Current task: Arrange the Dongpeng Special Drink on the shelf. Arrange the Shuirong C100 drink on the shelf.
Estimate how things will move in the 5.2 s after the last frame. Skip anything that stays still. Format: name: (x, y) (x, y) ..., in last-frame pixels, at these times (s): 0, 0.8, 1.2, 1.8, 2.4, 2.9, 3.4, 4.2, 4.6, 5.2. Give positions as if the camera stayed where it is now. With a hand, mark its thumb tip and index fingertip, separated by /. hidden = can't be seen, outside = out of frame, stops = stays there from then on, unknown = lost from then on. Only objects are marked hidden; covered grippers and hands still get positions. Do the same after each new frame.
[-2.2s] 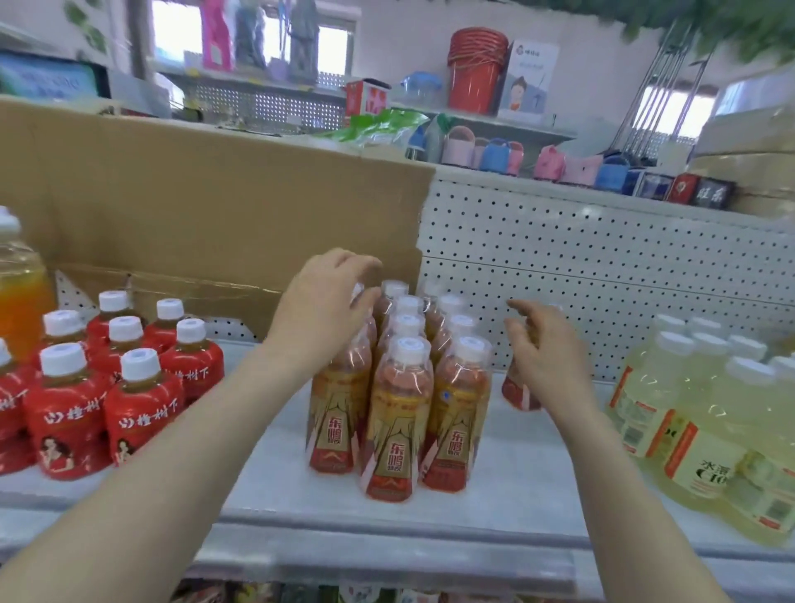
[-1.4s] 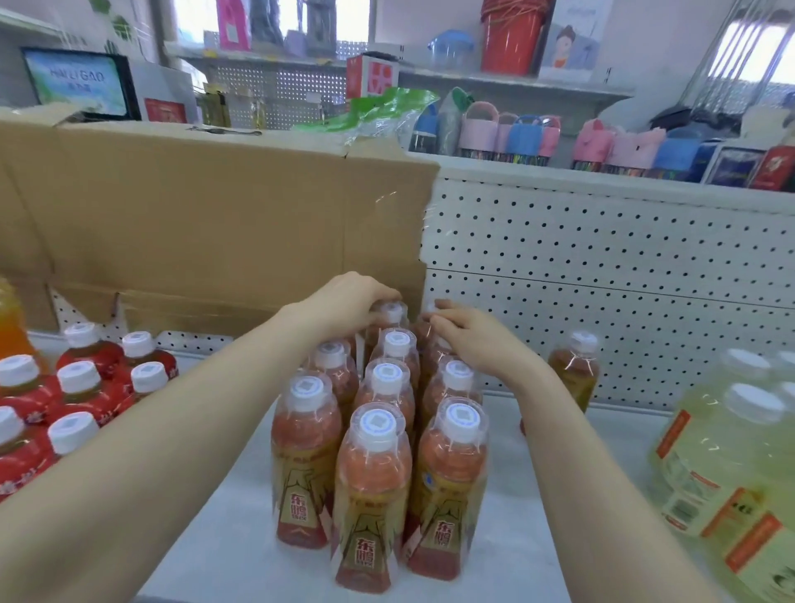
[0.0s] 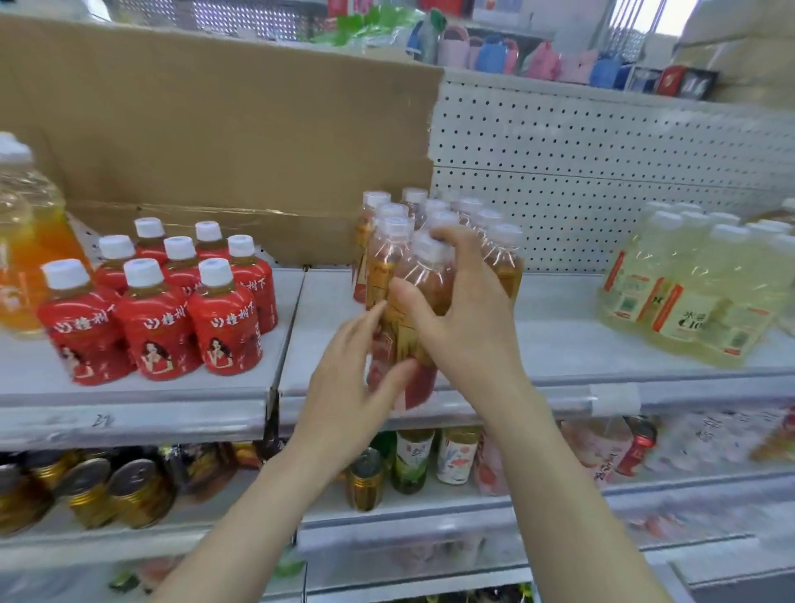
gold Dongpeng drink bottle: (416, 323) (444, 308) (452, 300) stops
gold Dongpeng drink bottle: (386, 271) (394, 301) (398, 299) (382, 314) (389, 302) (387, 295) (387, 302) (398, 294) stops
gold Dongpeng drink bottle: (502, 274) (502, 274) (494, 297) stops
gold Dongpeng drink bottle: (369, 242) (369, 242) (369, 242) (380, 204) (391, 202) (391, 202) (391, 202) (391, 202) (391, 202) hidden
pale yellow C100 bottle: (640, 274) (640, 274) (640, 274) (640, 274) (640, 274) (640, 274) (640, 274) (640, 274) (656, 285) (680, 302)
pale yellow C100 bottle: hidden hidden hidden hidden hidden hidden hidden (768, 300) (768, 300) (753, 309)
left hand: (416, 354)/(389, 297) (407, 339)/(374, 280) (420, 286)/(383, 239) (390, 193)/(383, 183) (428, 238)/(399, 215) (449, 313)/(387, 252) (404, 309)/(389, 267) (466, 336)/(395, 244) (490, 314)/(471, 254) (765, 255)/(736, 219)
right hand: (397, 281)/(430, 237) (423, 234)/(429, 209) (479, 206)/(464, 217) (475, 193)/(462, 189) (508, 210)/(495, 202) (494, 249)/(505, 220) (496, 249)/(498, 222) (484, 278)/(504, 221) (621, 275)/(634, 231) (777, 264)/(773, 233)

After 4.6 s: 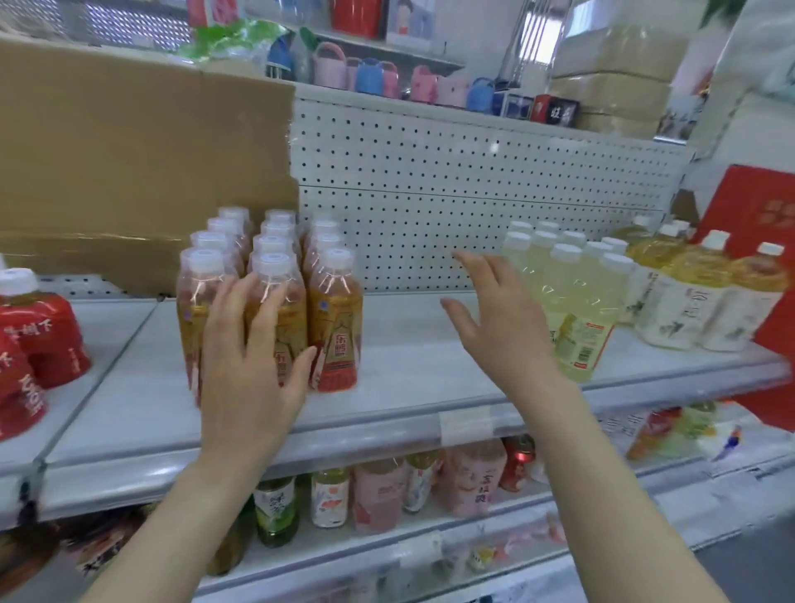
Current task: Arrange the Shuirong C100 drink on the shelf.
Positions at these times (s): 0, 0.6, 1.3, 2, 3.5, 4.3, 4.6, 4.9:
pale yellow C100 bottle: (514, 302) (540, 318) (498, 317) (508, 318) (515, 318) stops
pale yellow C100 bottle: (591, 321) (598, 322) (565, 310) (567, 312) (571, 300) stops
pale yellow C100 bottle: hidden hidden (563, 270) (563, 270) (495, 269) (486, 273) stops
pale yellow C100 bottle: hidden hidden hidden (572, 251) (533, 266) (537, 259) stops
pale yellow C100 bottle: hidden hidden (516, 245) (516, 245) (516, 245) (516, 245) (515, 241) (480, 244)
left hand: (307, 349)/(271, 286) (594, 272)/(571, 238) (529, 260)/(519, 238) (539, 266)/(536, 241) (501, 244)/(516, 230) (513, 209)/(522, 207) (534, 232)/(536, 224) (495, 227)/(497, 219)
right hand: (448, 300)/(458, 254) (606, 281)/(602, 251) (565, 265)/(561, 245) (575, 261)/(565, 253) (528, 242)/(514, 234) (557, 213)/(544, 206) (550, 222)/(538, 219) (542, 226)/(528, 219)

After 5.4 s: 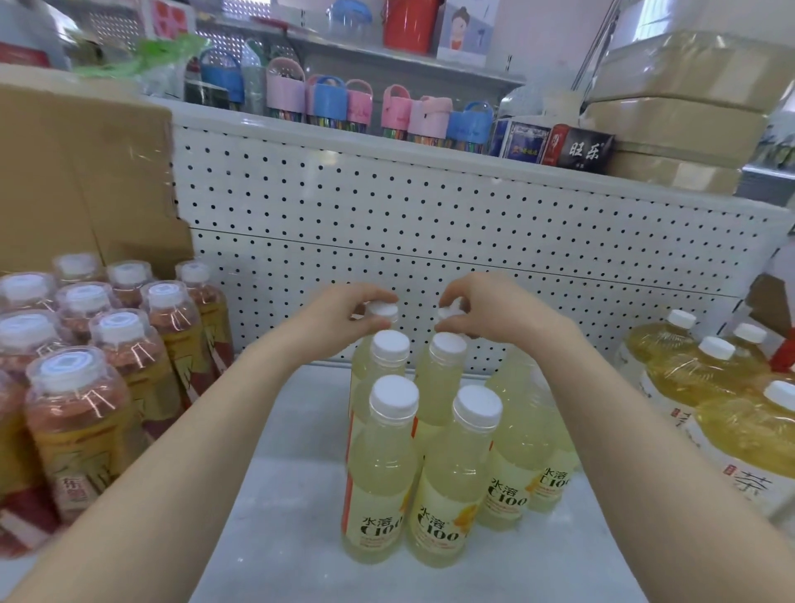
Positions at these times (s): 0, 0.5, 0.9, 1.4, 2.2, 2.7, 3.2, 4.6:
pale yellow C100 bottle: (375, 385) (375, 385) (385, 375) (381, 377) (392, 380) (400, 381) stops
pale yellow C100 bottle: (370, 351) (387, 335) stops
pale yellow C100 bottle: (437, 346) (455, 346) (463, 347) (432, 346) (438, 338) stops
pale yellow C100 bottle: (515, 458) (515, 458) (515, 458) (515, 458) (515, 458) (522, 464) (540, 520) (505, 461)
pale yellow C100 bottle: (556, 454) (556, 454) (556, 454) (556, 454) (570, 448) (577, 421) (539, 424) (526, 405)
pale yellow C100 bottle: (509, 383) (509, 383) (509, 383) (509, 383) (524, 363) (529, 356) (500, 349) (500, 349)
left hand: (386, 321)/(396, 300) (396, 308)/(411, 300) (398, 328)/(415, 330) (401, 329)/(415, 331) (544, 404)/(560, 364) (580, 424)/(576, 380) (563, 459)/(564, 427) (465, 469)/(459, 394)
right hand: (437, 321)/(438, 306) (445, 311)/(478, 325) (451, 316)/(471, 319) (454, 320)/(416, 315) (559, 400)/(572, 349) (520, 346)/(520, 306) (511, 403)/(519, 361) (497, 472)/(507, 431)

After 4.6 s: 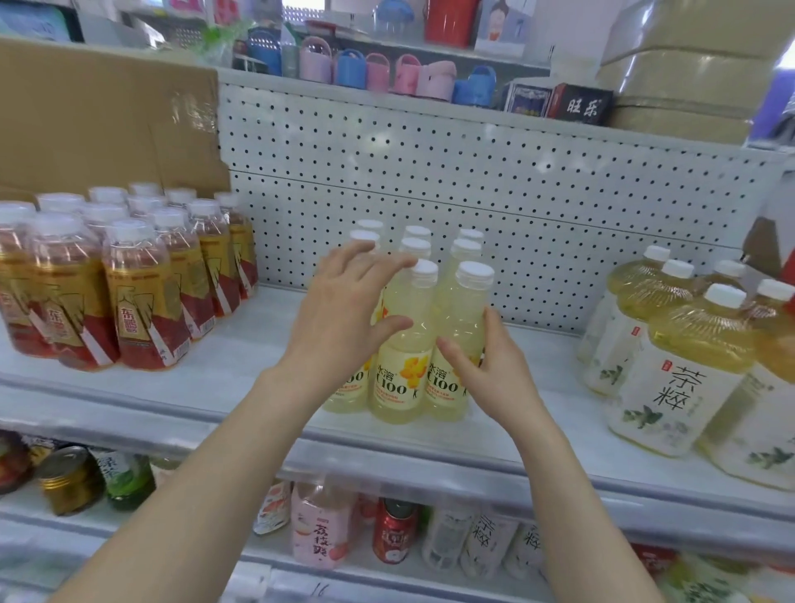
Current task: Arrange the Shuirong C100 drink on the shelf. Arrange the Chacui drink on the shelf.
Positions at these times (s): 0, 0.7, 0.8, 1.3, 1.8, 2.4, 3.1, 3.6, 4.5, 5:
pale yellow C100 bottle: (460, 274) (454, 281) (452, 281) (457, 309) stops
pale yellow C100 bottle: (470, 251) (470, 251) (470, 251) (462, 257) (457, 290) stops
large Chacui tea bottle: (683, 373) (683, 373) (683, 373) (683, 373) (683, 373) (687, 375) (687, 389) stops
large Chacui tea bottle: (764, 410) (764, 410) (764, 410) (764, 410) (764, 410) outside (790, 394) (775, 399) stops
large Chacui tea bottle: (642, 323) (642, 323) (642, 323) (642, 323) (642, 323) (642, 323) (642, 323) (670, 300) (698, 303) (698, 303)
large Chacui tea bottle: (627, 292) (627, 292) (627, 292) (627, 292) (627, 292) (627, 292) (627, 292) (627, 292) (642, 283) (643, 282)
large Chacui tea bottle: (718, 288) (718, 288) (718, 288) (718, 288) (718, 288) (718, 288) (718, 288) (718, 288) (702, 293) (694, 300)
left hand: (408, 325)/(405, 262) (411, 318)/(404, 259) (411, 318)/(403, 260) (410, 319)/(404, 263) (415, 303)/(399, 265) (747, 377)/(702, 295) (745, 389)/(703, 319) (677, 305)/(653, 272) (651, 295)/(650, 259) (649, 258)/(634, 258)
right hand: (439, 338)/(455, 312) (441, 254)/(444, 250) (442, 259)/(443, 254) (459, 237)/(454, 233) (556, 275)/(551, 256) outside (786, 358)/outside (760, 276)/(745, 297) (706, 267)/(696, 267) (696, 275)/(680, 279)

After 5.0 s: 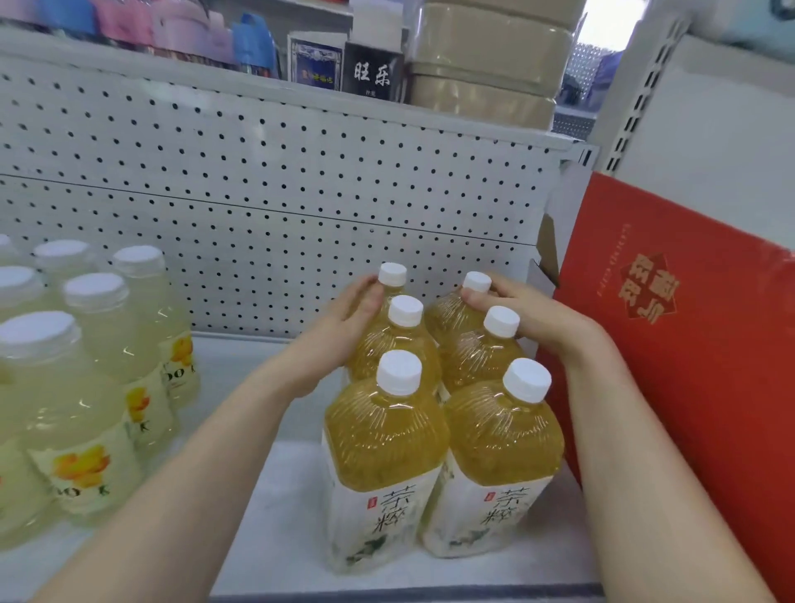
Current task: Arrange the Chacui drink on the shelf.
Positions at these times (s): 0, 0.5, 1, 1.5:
large Chacui tea bottle: (383, 466) (383, 466) (392, 448) (391, 448)
left hand: (376, 278)/(384, 272) (300, 378)/(324, 336) (407, 458)/(370, 366) (411, 455)/(364, 355)
right hand: (454, 291)/(454, 290) (560, 379)/(528, 363) (530, 418)/(526, 390) (532, 420)/(529, 384)

